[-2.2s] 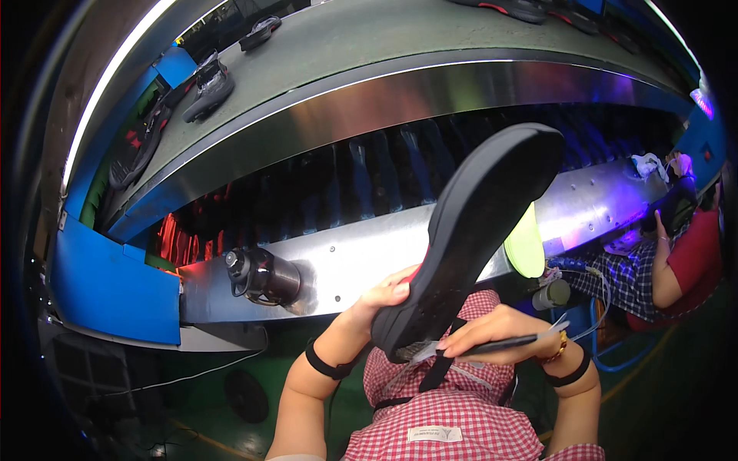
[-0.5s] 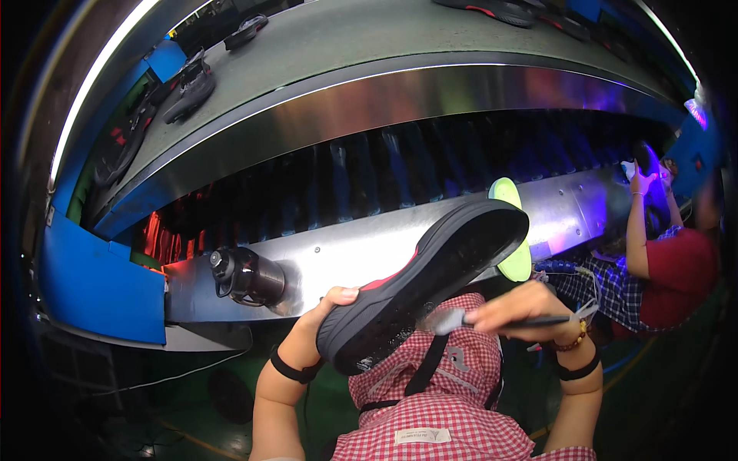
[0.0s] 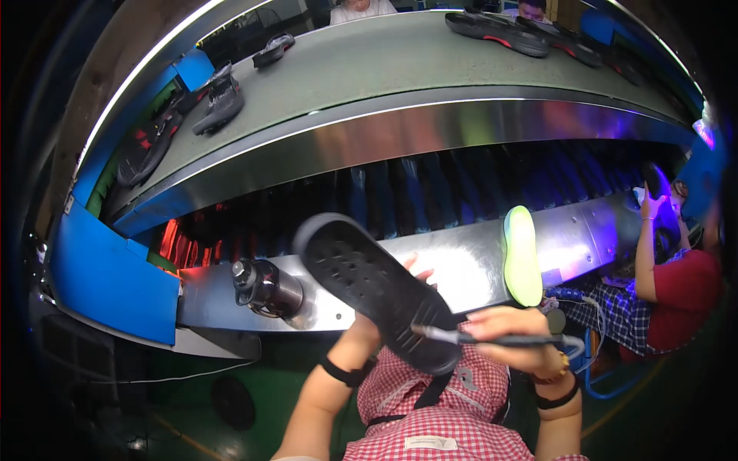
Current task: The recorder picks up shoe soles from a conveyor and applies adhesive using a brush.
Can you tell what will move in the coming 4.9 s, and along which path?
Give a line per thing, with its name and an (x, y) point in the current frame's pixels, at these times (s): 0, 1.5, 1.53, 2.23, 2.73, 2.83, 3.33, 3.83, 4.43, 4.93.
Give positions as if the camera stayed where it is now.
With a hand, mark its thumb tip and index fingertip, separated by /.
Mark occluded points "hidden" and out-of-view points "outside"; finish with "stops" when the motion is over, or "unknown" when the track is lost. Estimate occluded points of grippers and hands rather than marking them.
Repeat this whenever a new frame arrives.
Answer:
black shoe sole with red accent: (378, 293) (380, 282) (380, 284) (353, 287) (359, 272) (361, 259) (378, 242) (440, 249) (478, 334) (470, 352)
black-handled adhesive brush: (487, 339) (456, 356) (464, 364) (491, 353) (482, 345) (475, 350) (441, 379) (460, 370) (476, 394) (501, 393)
left hand: (371, 270)/(409, 263) (315, 285)/(384, 240) (310, 287)/(382, 240) (281, 305)/(355, 231) (285, 277)/(347, 227) (302, 286)/(353, 239) (339, 328)/(404, 283) (360, 315)/(417, 294) (431, 338)/(452, 337) (436, 351)/(449, 356)
right hand: (479, 349)/(475, 332) (449, 367)/(444, 356) (447, 377)/(441, 368) (472, 369)/(466, 356) (480, 358)/(474, 344) (476, 359)/(468, 345) (429, 390)/(421, 374) (450, 384)/(443, 373) (476, 406)/(459, 399) (500, 400)/(483, 400)

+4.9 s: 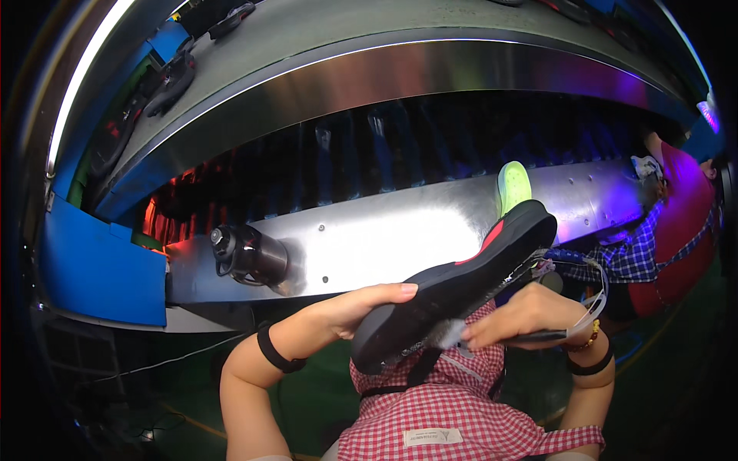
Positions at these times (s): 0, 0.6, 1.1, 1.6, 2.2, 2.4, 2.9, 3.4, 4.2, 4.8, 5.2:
black shoe sole with red accent: (455, 288) (439, 275) (448, 259) (461, 269) (445, 267) (462, 251) (484, 221) (474, 93) outside stops
black-handled adhesive brush: (496, 335) (522, 297) (503, 292) (522, 295) (551, 267) (520, 274) (567, 183) (613, 213) (597, 231) (556, 229) (555, 231)
left hand: (414, 285)/(432, 297) (397, 262)/(416, 279) (399, 247)/(420, 264) (418, 260)/(433, 279) (404, 266)/(416, 281) (422, 251)/(446, 266) (458, 221)/(487, 232) (458, 71)/(495, 71) (602, 290)/(597, 292) (490, 277)/(487, 266) (472, 287)/(469, 272)
right hand: (496, 345)/(476, 346) (518, 304)/(496, 304) (497, 315)/(479, 297) (513, 300)/(490, 302) (540, 278)/(527, 269) (514, 292)/(494, 274) (559, 182)/(554, 172) (620, 221)/(617, 208) (595, 229)/(587, 221) (556, 230)/(545, 221) (557, 230)/(546, 221)

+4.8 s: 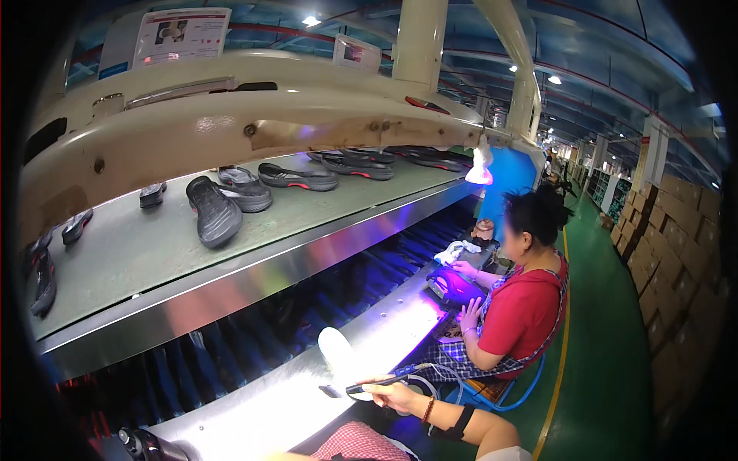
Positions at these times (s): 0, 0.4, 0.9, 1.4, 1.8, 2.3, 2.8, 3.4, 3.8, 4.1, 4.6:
black-handled adhesive brush: (367, 385) (367, 387) (406, 388) (415, 390) (423, 395) (433, 398) (444, 405) stops
left hand: (329, 442)/(325, 434) (323, 452)/(317, 443) outside/(333, 449) outside outside outside outside outside outside outside outside
right hand: (366, 387)/(356, 383) (366, 387)/(356, 383) (412, 390)/(402, 384) (420, 392)/(414, 386) (432, 394)/(423, 388) (441, 398)/(433, 391) stops

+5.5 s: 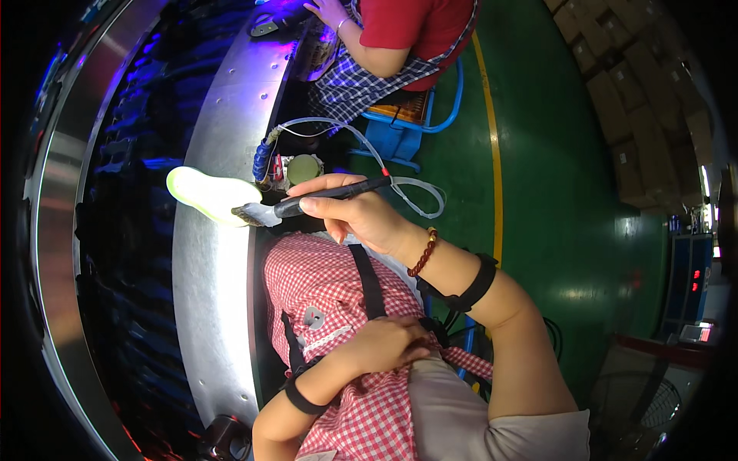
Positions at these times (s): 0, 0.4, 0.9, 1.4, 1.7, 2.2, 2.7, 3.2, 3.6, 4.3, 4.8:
black-handled adhesive brush: (311, 199) (287, 203) (257, 203) (263, 192) (239, 203) (240, 198) (260, 201) (259, 196) (258, 196) (248, 194) (247, 175)
left hand: (415, 348)/(424, 340) (395, 357)/(407, 351) (237, 351)/(227, 335) unknown
right hand: (305, 205)/(291, 195) (288, 206)/(274, 199) (256, 205)/(249, 201) (256, 187)/(250, 185) (258, 174)/(253, 171) (257, 171)/(252, 172) (262, 205)/(258, 206) (264, 197)/(260, 194) (263, 196)/(261, 197) (252, 193)/(245, 191) (251, 183)/(246, 172)

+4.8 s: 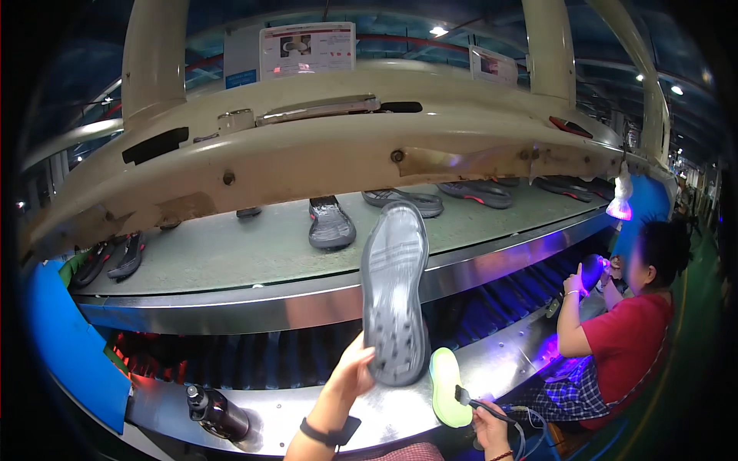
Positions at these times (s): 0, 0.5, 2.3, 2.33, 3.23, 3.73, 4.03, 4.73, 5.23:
black-handled adhesive brush: (482, 406) (437, 421) (409, 422) (409, 412) (405, 455) (409, 443) (412, 445) (422, 458) (416, 453)
black shoe sole with red accent: (394, 294) (375, 425) (369, 425) (373, 426) (362, 417) (335, 405) (316, 403) (319, 401) (348, 379)
left hand: (364, 350)/(390, 328) (335, 423)/(387, 417) (322, 418)/(371, 407) (326, 419)/(375, 407) (318, 416)/(372, 401) (290, 417)/(347, 392) (274, 422)/(334, 392) (271, 420)/(323, 385) (330, 438)/(368, 409)
right hand: (479, 411)/(483, 403) (435, 427)/(434, 417) (399, 435)/(395, 424) (400, 422)/(397, 410) (396, 460)/(388, 451) (401, 455)/(396, 448) (405, 458)/(399, 449) outside/(412, 460) outside/(409, 452)

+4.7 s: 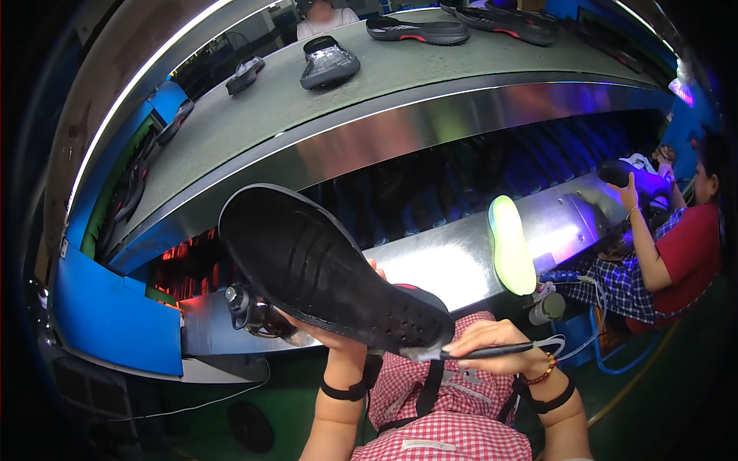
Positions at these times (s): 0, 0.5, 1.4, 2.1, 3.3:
black-handled adhesive brush: (467, 353) (460, 348) (486, 361) (491, 361) (503, 351)
black shoe sole with red accent: (332, 277) (370, 241) (461, 293) (443, 317) (385, 283)
left hand: (279, 313)/(340, 253) (350, 329)/(402, 281) (418, 333)/(440, 315) (390, 328)/(422, 323) (314, 290)/(361, 275)
right hand: (464, 368)/(454, 356) (459, 363)/(451, 345) (480, 374)/(464, 370) (492, 370)/(473, 369) (496, 364)/(493, 348)

